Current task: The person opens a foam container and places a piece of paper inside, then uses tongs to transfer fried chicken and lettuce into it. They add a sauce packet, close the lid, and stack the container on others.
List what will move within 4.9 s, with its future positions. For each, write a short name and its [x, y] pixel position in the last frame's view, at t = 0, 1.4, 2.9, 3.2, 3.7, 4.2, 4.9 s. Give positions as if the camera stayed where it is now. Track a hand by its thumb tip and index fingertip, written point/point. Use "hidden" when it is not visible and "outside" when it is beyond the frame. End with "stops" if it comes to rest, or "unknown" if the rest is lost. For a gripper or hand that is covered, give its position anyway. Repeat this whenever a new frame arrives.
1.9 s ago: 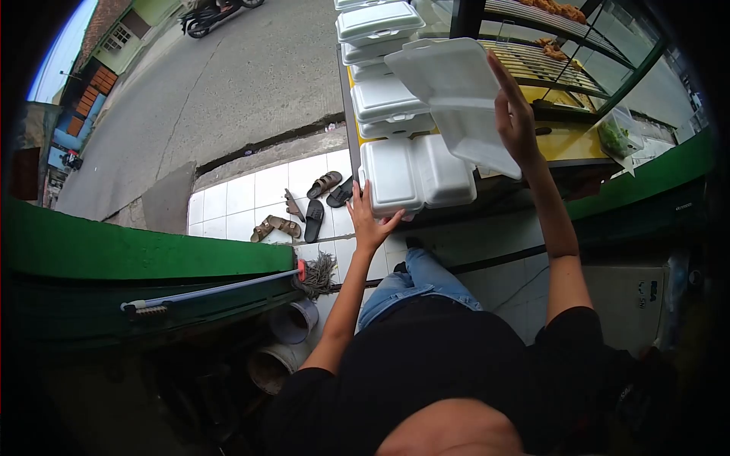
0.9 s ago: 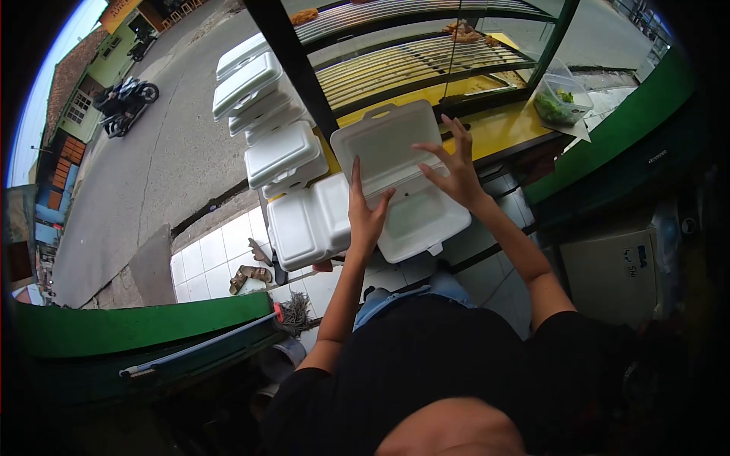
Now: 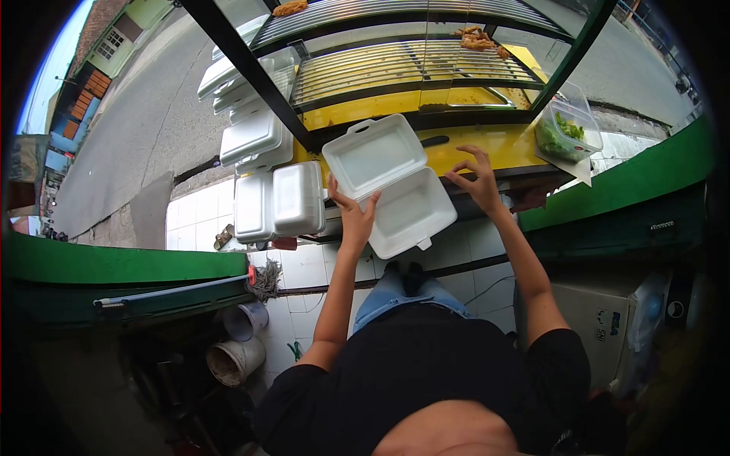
white foam clamshell container: [389, 185] [314, 200] [363, 154] [369, 152] stops
brown paper sheet: hidden [374, 166] [376, 191] [380, 184] [381, 180] [379, 178] [381, 173]
left hand: [376, 193]/[327, 176] [302, 214]/[253, 204] [323, 164]/[320, 151] [328, 155]/[327, 144] [331, 157]/[327, 152] [397, 186]/[388, 165] [384, 189]/[382, 170]
right hand: [450, 177]/[455, 173] [387, 152]/[382, 144] [394, 164]/[396, 164] [395, 158]/[400, 159] [398, 155]/[398, 153] [397, 158]/[397, 152] [390, 181]/[384, 165]

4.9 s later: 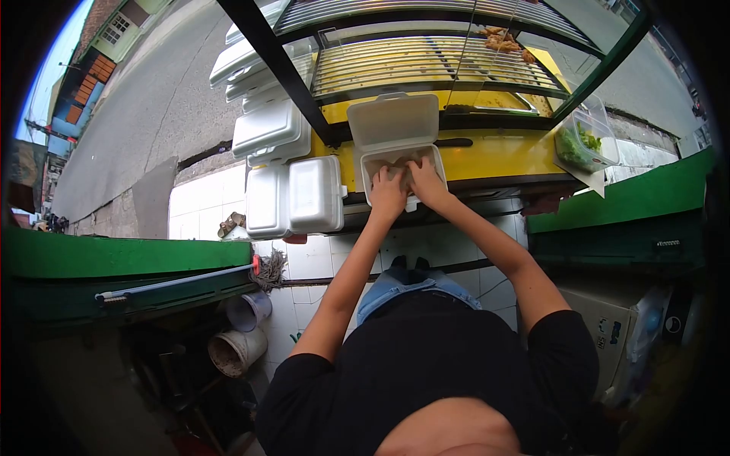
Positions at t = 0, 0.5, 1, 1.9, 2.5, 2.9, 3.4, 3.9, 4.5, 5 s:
white foam clamshell container: [397, 147] [397, 147] [396, 149] [534, 148] [525, 149] [505, 158] [486, 147] [472, 147] [464, 154] [469, 155]
brown paper sheet: [403, 172] [400, 170] [403, 171] [539, 175] [537, 173] [518, 181] [499, 174] [488, 172] [482, 180] [488, 179]
sliding glass door panel: [522, 57] [522, 57] [522, 57] [522, 57] [522, 57] [526, 40] [481, 30] [420, 19] [438, 12] [438, 12]
metal tongs with green grips: [513, 106] [513, 106] [513, 106] [513, 106] [513, 106] [513, 106] [513, 106] [513, 106] [511, 106] [517, 125]
left hand: [405, 189]/[404, 169] [400, 191]/[398, 168] [411, 188]/[405, 168] [523, 155]/[500, 119] [513, 157]/[499, 130] [489, 166]/[471, 136] [468, 157]/[445, 125] [455, 155]/[428, 124] [451, 165]/[423, 138] [458, 169]/[429, 143]
right hand: [412, 181]/[406, 164] [399, 177]/[393, 163] [419, 170]/[417, 156] [555, 169]/[550, 156] [585, 103]/[586, 84] [579, 87]/[574, 72] [530, 77]/[522, 58] [485, 72]/[474, 51] [520, 115]/[521, 108] [527, 135]/[532, 132]

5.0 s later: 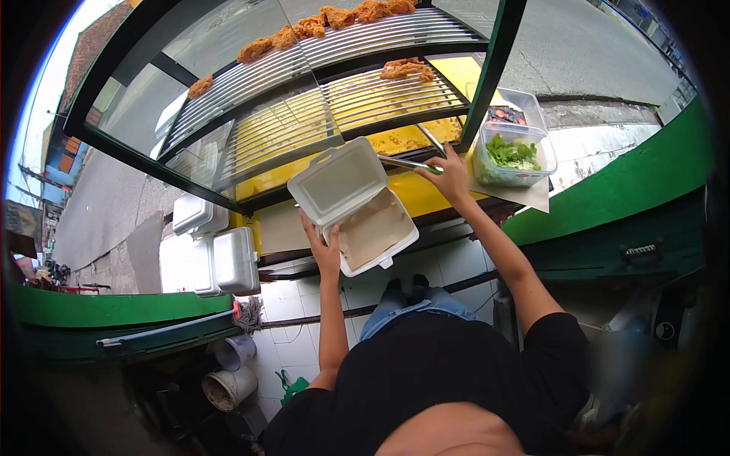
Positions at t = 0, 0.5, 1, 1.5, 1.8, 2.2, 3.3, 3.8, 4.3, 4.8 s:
white foam clamshell container: [354, 209] [358, 206] [358, 208] [373, 208] [383, 208] [387, 205] [382, 207] [388, 201] stops
brown paper sheet: [372, 231] [375, 230] [375, 232] [389, 233] [395, 234] [396, 231] [393, 232] [396, 232] [406, 231] [405, 232]
metal tongs with green grips: [424, 156] [433, 174] [430, 176] [430, 101] [410, 77] [412, 76] [424, 98] [435, 188] [418, 195] [431, 201]
fried chicken piece: hidden hidden hidden [400, 72] [400, 72] [390, 74] [373, 86] [378, 220] [377, 240] [378, 241]
left hand: [337, 228]/[302, 210] [341, 227]/[306, 209] [341, 229]/[306, 210] [355, 226]/[322, 205] [362, 224]/[332, 199] [364, 220]/[338, 193] [361, 223]/[332, 199] [365, 213]/[340, 185] stops
right hand: [417, 172]/[428, 165] [429, 197]/[455, 158] [441, 199]/[446, 174] [443, 124]/[451, 102] [412, 89]/[420, 73] [415, 88]/[423, 71] [441, 120]/[439, 96] [465, 194]/[444, 178] [438, 196]/[415, 187] [450, 203]/[429, 199]

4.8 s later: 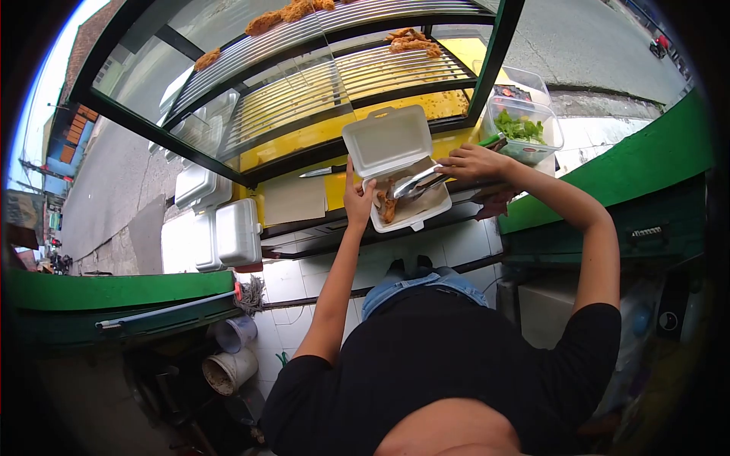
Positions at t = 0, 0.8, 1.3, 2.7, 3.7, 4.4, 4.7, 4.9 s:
white foam clamshell container: [396, 169] [402, 170] [436, 168] [456, 164] stops
brown paper sheet: [412, 202] [414, 200] [445, 197] [464, 197] [464, 200] [460, 205] stops
metal tongs with green grips: [438, 172] [465, 180] [561, 137] [539, 173] [573, 131] [543, 172] [540, 166] [525, 157]
fried chicken piece: [387, 205] [387, 198] [423, 193] [449, 189] stops
large green lettuce leaf: hidden hidden hidden hidden [519, 114] [482, 181] [467, 189] [468, 190]
left hand: [374, 181]/[347, 157] [379, 180]/[353, 155] [413, 177]/[390, 147] [434, 173]/[411, 143] stops
right hand: [458, 172]/[437, 167] [483, 189]/[463, 162] [572, 152]/[571, 132] [549, 181]/[540, 162] [584, 141]/[578, 125] [554, 184]/[544, 164] [552, 177]/[544, 156] [530, 168]/[524, 149]

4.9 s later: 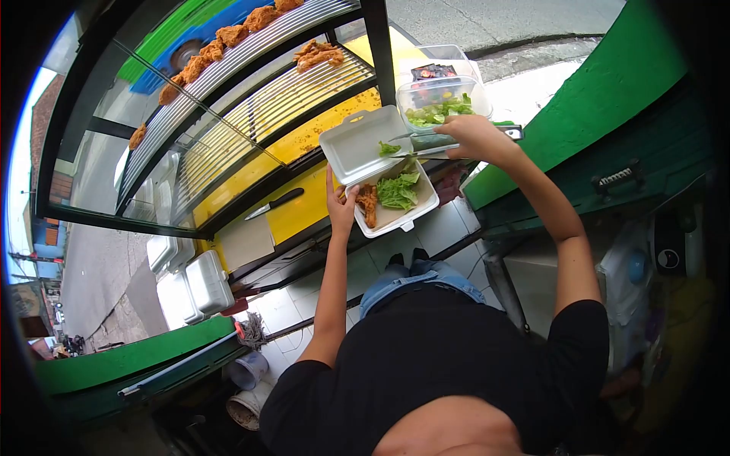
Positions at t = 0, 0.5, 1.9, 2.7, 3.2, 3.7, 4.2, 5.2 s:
metal tongs with green grips: [443, 141] [452, 166] [448, 165] [429, 157] [452, 138] [463, 174] [467, 171] [457, 102]
right hand: [451, 152]/[440, 133] [465, 176]/[447, 156] [457, 177]/[442, 157] [443, 167]/[419, 152] [469, 144]/[449, 127] [477, 184]/[457, 168] [483, 182]/[466, 163] [470, 108]/[456, 93]

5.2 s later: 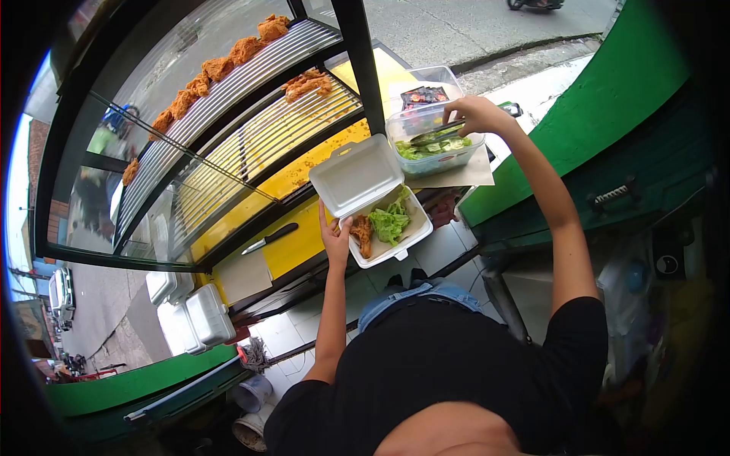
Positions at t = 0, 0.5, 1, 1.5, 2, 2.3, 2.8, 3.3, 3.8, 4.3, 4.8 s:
white foam clamshell container: [370, 202] [369, 201] [369, 202] [370, 202] [370, 202] [371, 202] [358, 214] [326, 240] [311, 251] [284, 274] [285, 260]
brown paper sheet: [384, 245] [385, 246] [411, 225] [414, 226] [415, 222] [416, 222] [407, 225] [374, 251] [359, 259] [330, 276] [331, 266]
metal tongs with green grips: [448, 131] [463, 137] [461, 165] [456, 131] [467, 127] [473, 136] [440, 183] [382, 223] [371, 241] [305, 180] [314, 163]
fried chicken piece: [362, 235] [361, 235] [361, 235] [362, 235] [363, 235] [366, 235] [356, 249] [325, 274] [313, 284] [291, 305] [290, 293]
large green lettuce leaf: [389, 221] [389, 222] [388, 233] [389, 234] [390, 232] [391, 231] [379, 243] [347, 269] [334, 277] [309, 296] [309, 285]
clump of pale lettuce shreds: [417, 146] [400, 146] [392, 216] [391, 219] [390, 217] [391, 217] [387, 229] [355, 256] [343, 266] [315, 284] [316, 274]
light green lettuce piece: hidden hidden hidden hidden [429, 143] [408, 147] [360, 218] [338, 254] [326, 262] [301, 282] [301, 269]
left hand: [350, 218]/[319, 199] [350, 219]/[319, 198] [351, 220]/[320, 199] [350, 220]/[319, 199] [353, 220]/[321, 200] [353, 221]/[320, 203] [341, 233]/[305, 221] [310, 258]/[278, 244] [299, 272]/[267, 260] [277, 296]/[248, 288] [275, 282]/[245, 274]
right hand: [462, 136]/[447, 121] [490, 144]/[476, 123] [479, 172]/[464, 154] [471, 138]/[453, 115] [479, 133]/[465, 118] [496, 140]/[482, 122] [456, 188]/[436, 175] [397, 222]/[380, 214] [387, 245]/[370, 231] [320, 187]/[310, 165] [307, 179]/[286, 184]

